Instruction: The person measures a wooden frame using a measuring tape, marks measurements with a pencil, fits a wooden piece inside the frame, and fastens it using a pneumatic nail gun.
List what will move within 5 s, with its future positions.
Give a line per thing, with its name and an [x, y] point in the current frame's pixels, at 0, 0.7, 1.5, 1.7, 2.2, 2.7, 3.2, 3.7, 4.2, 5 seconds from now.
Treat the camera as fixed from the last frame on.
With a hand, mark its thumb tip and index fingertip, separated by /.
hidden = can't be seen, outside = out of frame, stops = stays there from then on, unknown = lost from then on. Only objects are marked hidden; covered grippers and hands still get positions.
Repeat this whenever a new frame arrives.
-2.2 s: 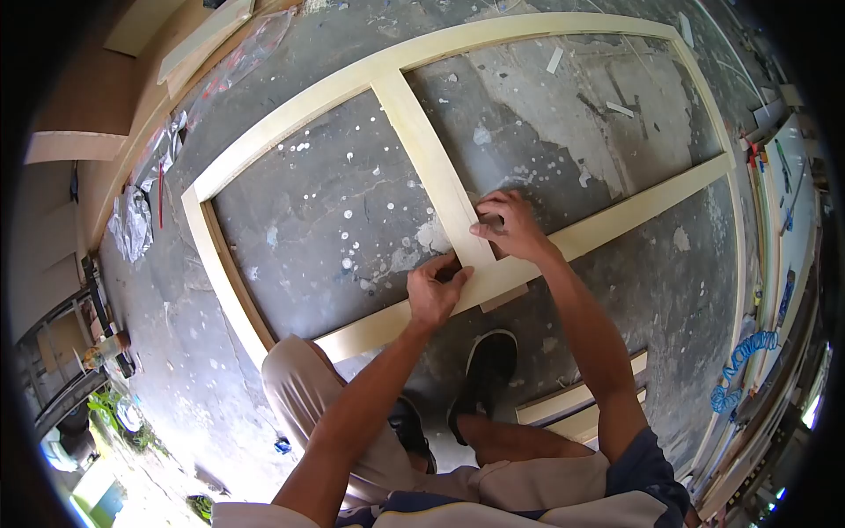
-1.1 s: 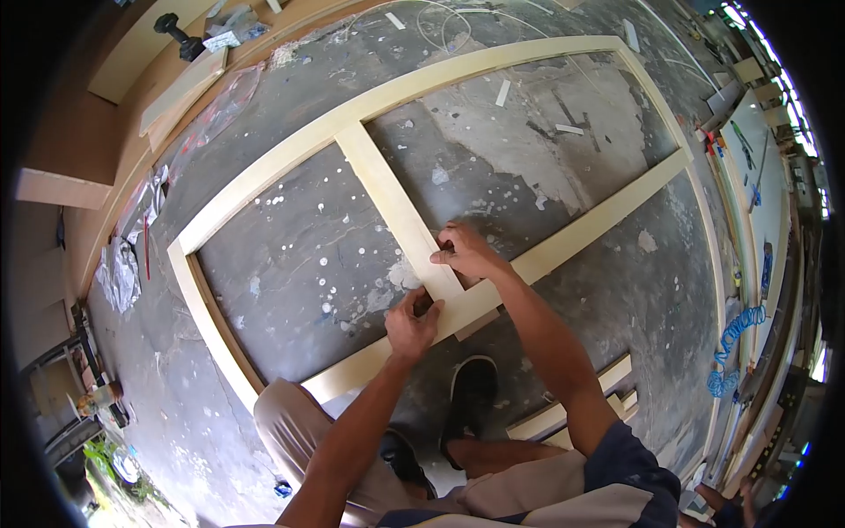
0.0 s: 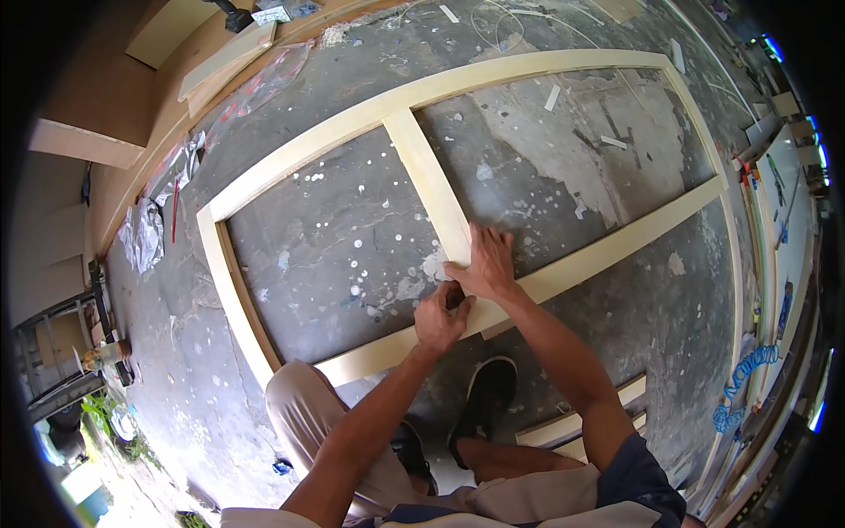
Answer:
short wooden crosspiece: [433, 191] [429, 189] [432, 190] [432, 190] [433, 188] [437, 191] [448, 207] [448, 207] [448, 207] hidden
left hand: [471, 299]/[459, 290] [469, 301]/[458, 289] [467, 302]/[454, 286] [469, 301]/[456, 286] [469, 301]/[456, 286] [469, 300]/[456, 287] [422, 389]/[406, 357] outside outside outside/[708, 527]
right hand: [450, 268]/[472, 226] [450, 263]/[473, 224] [447, 262]/[472, 232] [447, 261]/[471, 234] [448, 261]/[472, 234] [452, 252]/[481, 220] [647, 513]/[673, 477] unknown

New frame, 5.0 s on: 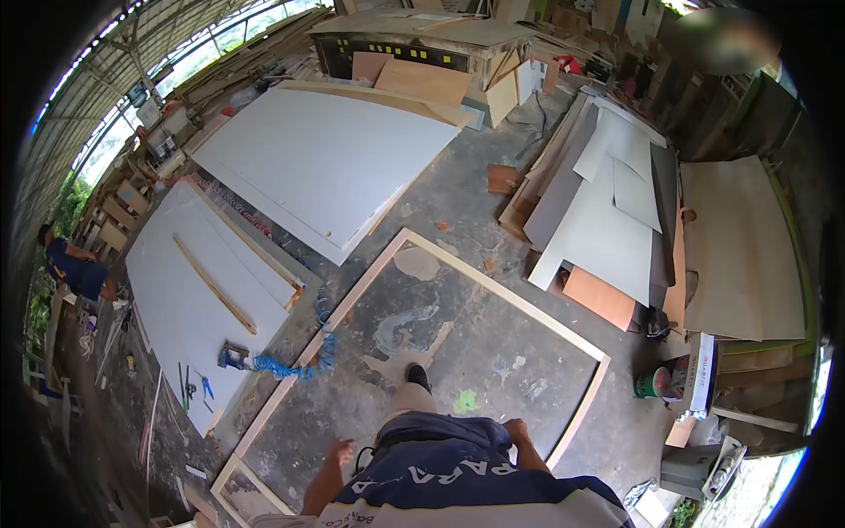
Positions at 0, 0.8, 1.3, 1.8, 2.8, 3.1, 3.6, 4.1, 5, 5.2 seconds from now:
black and yellow tape measure: hidden hidden hidden [482, 18] [482, 18] [482, 18] [483, 19] [491, 26] [526, 55] [531, 82]
left hand: [355, 441]/[356, 445] [419, 213]/[413, 216] [394, 164]/[390, 169] [502, 72]/[501, 76] [515, 32]/[512, 34] [502, 34]/[494, 34] [502, 34]/[493, 34] [503, 31]/[495, 31] [522, 51]/[518, 52] [527, 81]/[526, 82]
right hand: [494, 431]/[499, 429] [475, 236]/[479, 234] [490, 162]/[499, 168] [512, 133]/[513, 135] [549, 74]/[548, 77] [533, 43]/[533, 45] [484, 20]/[484, 15] [491, 26]/[488, 23] [503, 42]/[493, 40] [485, 43]/[479, 40]

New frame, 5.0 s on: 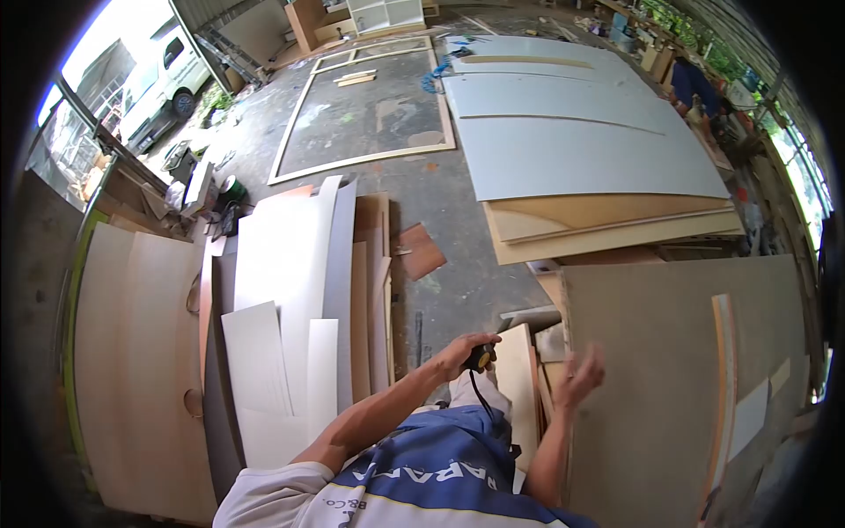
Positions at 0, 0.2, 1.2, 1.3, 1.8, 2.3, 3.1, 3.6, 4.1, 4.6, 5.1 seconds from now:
black and yellow tape measure: [481, 356] [424, 294] [353, 172] [349, 141] [362, 93] [357, 79] [389, 26] [400, 36] [407, 31] [403, 26] [402, 27]
dark pencil: hidden hidden hidden hidden hidden hidden hidden [475, 36] [477, 36] [479, 35] [417, 10]
left hand: [489, 334]/[500, 342] [428, 276]/[432, 284] [364, 163]/[361, 171] [357, 134]/[352, 142] [370, 88]/[368, 93] [364, 75]/[362, 79] [393, 25]/[391, 27] [405, 37]/[402, 39] [408, 33]/[407, 35] [404, 28]/[403, 31] [402, 25]/[404, 27]
right hand: [568, 356]/[593, 345] [607, 345]/[625, 350] [487, 123]/[488, 125] [474, 118]/[475, 124] [449, 108]/[451, 113] [429, 31]/[430, 33] [443, 50]/[443, 52] [473, 39]/[473, 39] [476, 44]/[477, 44] [472, 39]/[473, 39] [417, 13]/[417, 12]

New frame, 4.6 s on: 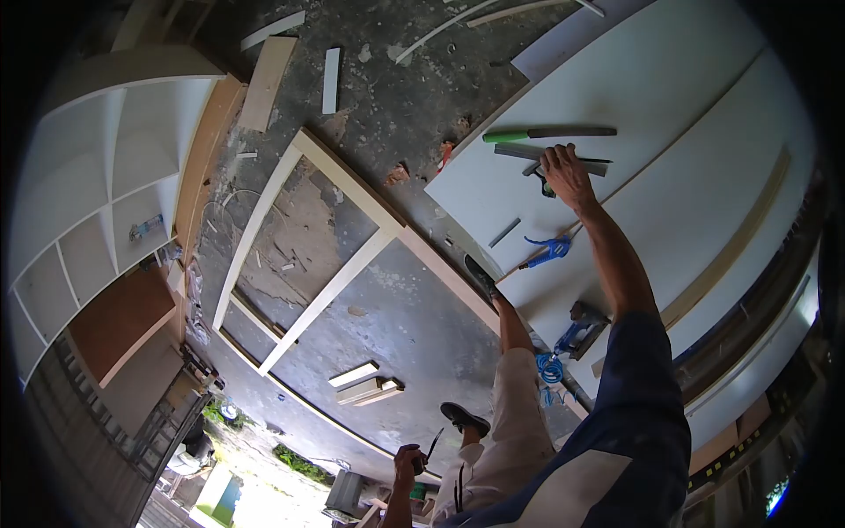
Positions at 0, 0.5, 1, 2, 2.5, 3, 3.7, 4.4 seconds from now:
black and yellow tape measure: [417, 463] [438, 484] outside outside outside outside outside outside
dark pencil: [586, 160] [369, 452] outside outside outside outside outside outside
left hand: [416, 451]/[417, 446] [431, 479]/[437, 473] outside outside outside outside outside outside
right hand: [551, 167]/[553, 160] [374, 436]/[367, 433] outside outside outside outside outside outside

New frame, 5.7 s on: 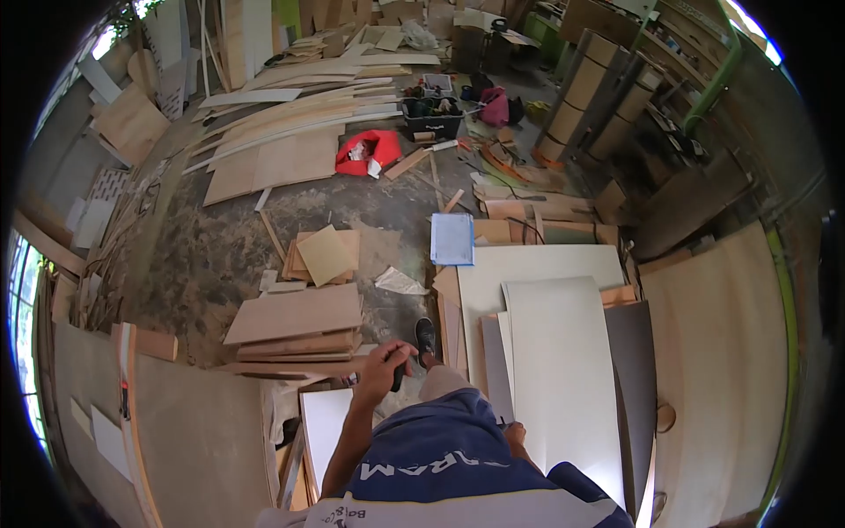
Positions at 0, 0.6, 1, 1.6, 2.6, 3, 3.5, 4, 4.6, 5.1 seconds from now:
black and yellow tape measure: [397, 375] [427, 226] [422, 170] [415, 102] [477, 299] [465, 409] outside outside outside hidden
dark pencil: [504, 422] [476, 230] [435, 172] [429, 110] [480, 322] [465, 436] outside outside outside hidden
left hand: [407, 349]/[415, 354] [439, 209]/[442, 213] [430, 156]/[435, 160] [425, 96]/[427, 98] [486, 321]/[493, 330] [461, 433]/[464, 442] outside outside outside unknown
right hand: [507, 427]/[505, 426] [475, 230]/[474, 228] [440, 179]/[438, 178] [431, 120]/[431, 123] [450, 314]/[455, 319] [382, 430]/[387, 430] [337, 477]/[338, 473] [344, 501]/[340, 495] outside outside

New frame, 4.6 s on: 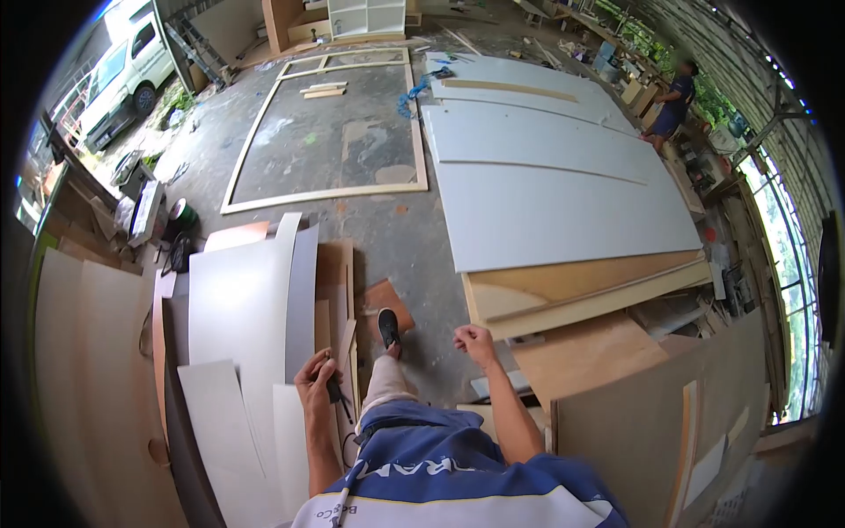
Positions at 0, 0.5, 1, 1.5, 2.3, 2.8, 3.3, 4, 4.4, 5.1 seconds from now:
black and yellow tape measure: [331, 388] [343, 130] [372, 67] [350, 51] [375, 12] [385, 4] outside outside outside outside
dark pencil: [326, 359] [344, 112] [380, 62] [357, 46] hidden hidden hidden hidden hidden hidden
left hand: [332, 362]/[329, 351] [353, 116]/[355, 114] [382, 62]/[384, 62] [356, 47]/[358, 47] [382, 11]/[387, 12] [391, 3]/[394, 4] outside outside outside outside
right hand: [458, 330]/[455, 335] [466, 292]/[464, 298] [443, 166]/[445, 171] [395, 52]/[396, 52] [390, 16]/[393, 9] [399, 10]/[400, 4] [420, 50]/[421, 52] [465, 19]/[465, 21] [475, 32]/[473, 33] [493, 32]/[492, 35]

